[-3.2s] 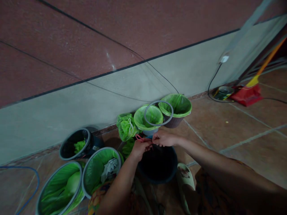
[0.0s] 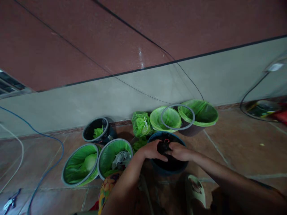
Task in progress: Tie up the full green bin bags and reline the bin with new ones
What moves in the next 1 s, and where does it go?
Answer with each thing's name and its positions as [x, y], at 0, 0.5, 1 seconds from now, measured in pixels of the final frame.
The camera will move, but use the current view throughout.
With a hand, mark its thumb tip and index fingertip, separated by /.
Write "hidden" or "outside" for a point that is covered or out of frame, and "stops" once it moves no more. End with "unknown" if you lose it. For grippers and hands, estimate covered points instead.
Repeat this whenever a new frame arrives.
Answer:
black bin bag: [165, 149] [155, 149] [117, 113]
left hand: [168, 161]/[164, 145] [142, 138]/[141, 139] [116, 121]/[117, 120]

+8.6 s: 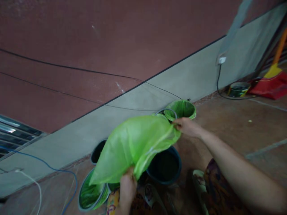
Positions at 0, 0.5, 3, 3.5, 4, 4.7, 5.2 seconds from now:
green bin bag: [134, 146] [143, 152] [154, 162] [160, 156] [166, 166] [171, 167] [166, 165]
left hand: [133, 178]/[137, 171] [121, 182]/[125, 177] [145, 164]/[143, 159] [143, 169]/[145, 166] [145, 181]/[140, 174] [153, 159]/[155, 162] [147, 152]/[149, 154]
right hand: [176, 129]/[176, 132] [180, 135]/[179, 138] unknown

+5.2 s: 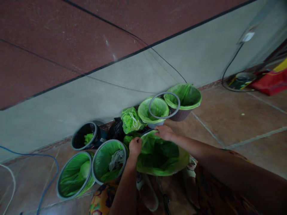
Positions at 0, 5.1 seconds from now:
right hand: [155, 133]/[155, 132] [162, 171]/[159, 168]

